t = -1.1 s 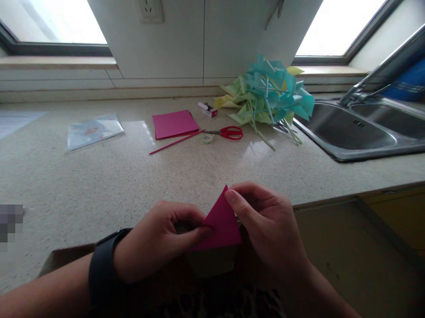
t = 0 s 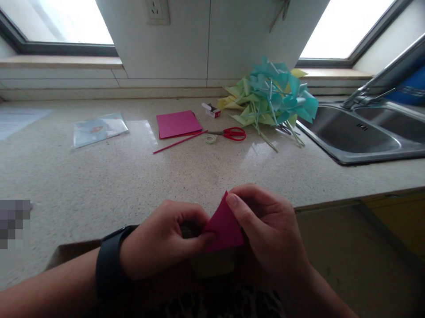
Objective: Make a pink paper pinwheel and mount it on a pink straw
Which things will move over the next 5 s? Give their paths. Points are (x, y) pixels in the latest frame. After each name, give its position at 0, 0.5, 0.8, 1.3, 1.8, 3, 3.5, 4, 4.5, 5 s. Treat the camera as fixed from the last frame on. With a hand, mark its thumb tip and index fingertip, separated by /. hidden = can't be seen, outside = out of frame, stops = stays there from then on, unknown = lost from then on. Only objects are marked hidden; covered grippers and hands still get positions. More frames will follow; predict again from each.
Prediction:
folded pink paper triangle: (224, 228) (209, 249) (206, 245) (218, 246) (219, 245) (228, 213) (227, 214) (226, 204) (218, 190) (211, 183)
left hand: (218, 239)/(216, 239) (208, 218)/(207, 220) (204, 210)/(201, 216) (201, 203)/(196, 211) (204, 210)/(203, 208) (195, 197)/(191, 203) (194, 194)/(191, 201) (194, 187)/(190, 194) (186, 177)/(183, 184) (180, 171)/(177, 177)
right hand: (226, 196)/(223, 205) (212, 219)/(208, 228) (210, 226)/(208, 229) (221, 221)/(219, 230) (221, 221)/(219, 232) (242, 200)/(239, 205) (240, 198)/(237, 202) (236, 194)/(231, 204) (226, 193)/(221, 207) (224, 196)/(220, 208)

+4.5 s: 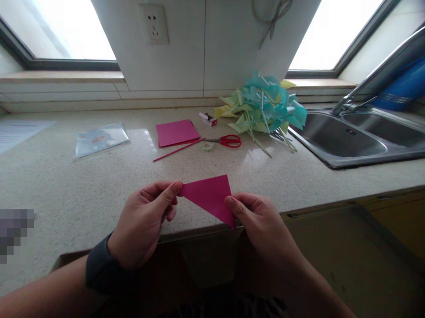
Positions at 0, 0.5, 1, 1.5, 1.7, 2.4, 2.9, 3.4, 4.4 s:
folded pink paper triangle: (214, 195) (208, 189) (204, 181) (207, 181) (215, 190) (215, 199) (216, 200) (211, 198) (218, 200)
left hand: (185, 184)/(182, 191) (179, 178)/(176, 184) (174, 173)/(172, 179) (180, 176)/(178, 182) (191, 188)/(189, 194) (193, 210)/(200, 202) (196, 213)/(213, 202) (202, 207)/(215, 190) (204, 211)/(217, 189)
right hand: (222, 198)/(218, 212) (220, 201)/(217, 213) (221, 200)/(220, 217) (228, 200)/(230, 216) (237, 203)/(241, 220) (243, 202)/(251, 203) (243, 201)/(242, 201) (201, 220)/(211, 188) (244, 226)/(238, 199)

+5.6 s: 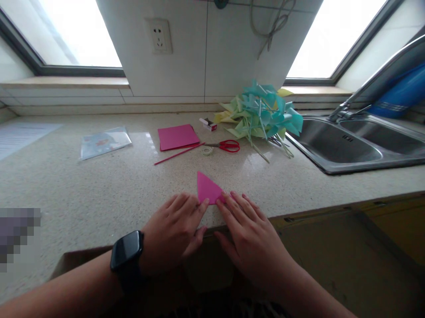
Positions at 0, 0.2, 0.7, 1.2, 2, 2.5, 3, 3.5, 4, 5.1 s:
folded pink paper triangle: (208, 190) (209, 190) (212, 191) (212, 192) (211, 191) (211, 191) (212, 191) (208, 206) (209, 216) (202, 223)
left hand: (203, 225)/(208, 205) (202, 228)/(212, 207) (198, 227)/(212, 207) (197, 222)/(213, 207) (195, 224)/(208, 204) (182, 197)/(193, 183) (192, 217)/(206, 201) (203, 234)/(201, 213) (203, 234)/(203, 215) (196, 210)/(200, 210)
right hand: (220, 229)/(217, 203) (221, 227)/(219, 201) (212, 233)/(211, 205) (244, 219)/(235, 202) (213, 231)/(206, 205) (216, 227)/(206, 207) (217, 231)/(205, 208) (227, 225)/(222, 207) (225, 230)/(223, 232) (231, 224)/(227, 230)

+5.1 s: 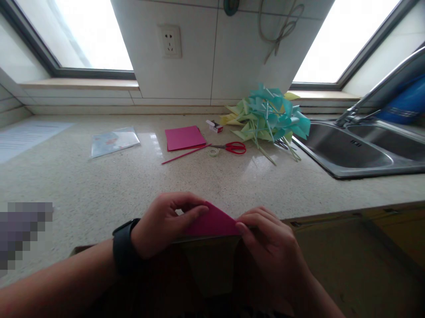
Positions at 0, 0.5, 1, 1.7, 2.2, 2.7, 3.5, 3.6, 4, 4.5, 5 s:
folded pink paper triangle: (211, 223) (215, 219) (223, 218) (221, 218) (223, 219) (215, 205) (215, 204) (215, 203) (213, 207) stops
left hand: (205, 209)/(209, 210) (206, 206)/(208, 198) (213, 226)/(219, 211) (213, 226)/(219, 213) (214, 226)/(220, 212) (202, 212)/(214, 195) (201, 226)/(213, 195) (201, 226)/(213, 195) (203, 232)/(217, 198) (202, 244)/(207, 218) (205, 214)/(202, 206)
right hand: (240, 225)/(236, 231) (240, 207)/(243, 219) (243, 196)/(244, 199) (225, 231)/(219, 208) (234, 226)/(232, 200) (237, 216)/(232, 197) (240, 215)/(232, 197) (240, 215)/(232, 197) (220, 227)/(211, 202) (222, 227)/(213, 203) (222, 235)/(210, 209)

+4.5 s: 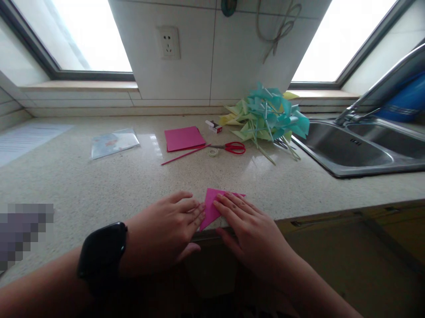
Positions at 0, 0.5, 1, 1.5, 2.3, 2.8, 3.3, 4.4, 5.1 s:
folded pink paper triangle: (213, 206) (213, 208) (217, 216) (208, 204) (190, 188) (189, 185) (189, 184) (185, 180) (185, 180)
red-handled scissors: (227, 148) (227, 148) (227, 148) (227, 148) (228, 147) (229, 147) hidden (209, 173) (210, 174)
pink straw: (186, 155) (186, 155) (186, 155) (186, 155) (186, 155) (189, 156) (197, 156) stops
left hand: (202, 245)/(207, 218) (205, 215)/(202, 206) (203, 214)/(211, 206) (201, 197)/(196, 175) (193, 184)/(192, 187) (191, 183)/(189, 188) (190, 182)/(188, 188) (186, 174)/(186, 176) (186, 174)/(186, 176)
right hand: (222, 228)/(213, 203) (222, 235)/(211, 210) (222, 203)/(217, 192) (217, 195)/(223, 195) (233, 146)/(234, 147) (232, 148)/(237, 152) unknown

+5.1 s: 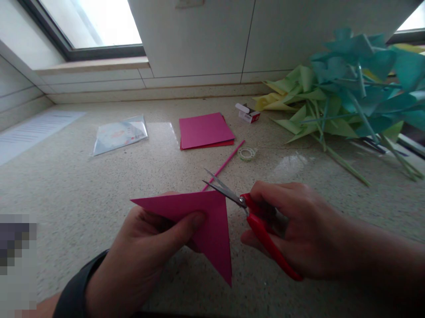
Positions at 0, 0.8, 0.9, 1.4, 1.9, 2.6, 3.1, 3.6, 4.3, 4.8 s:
folded pink paper triangle: (199, 223) (199, 223) (199, 223) (199, 222) (200, 223) (200, 219) (214, 238) (220, 216) (226, 203) (227, 199)
red-handled scissors: (248, 208) (247, 208) (247, 208) (247, 208) (247, 208) (257, 176) (255, 191) (261, 164) (265, 156) (267, 149)
left hand: (203, 212)/(202, 210) (205, 212)/(203, 209) (205, 213)/(203, 211) (206, 213)/(203, 211) (205, 212)/(203, 210) (207, 212)/(206, 213) (212, 218)/(221, 217) (196, 233)/(214, 192) (201, 217)/(209, 178) (199, 210)/(218, 182)
right hand: (237, 236)/(259, 225) (235, 235)/(258, 224) (235, 233)/(258, 224) (235, 235)/(259, 225) (234, 233)/(260, 224) (240, 194)/(260, 195) (230, 229)/(246, 211) (231, 188)/(241, 187) (235, 177)/(245, 180) (234, 173)/(242, 175)

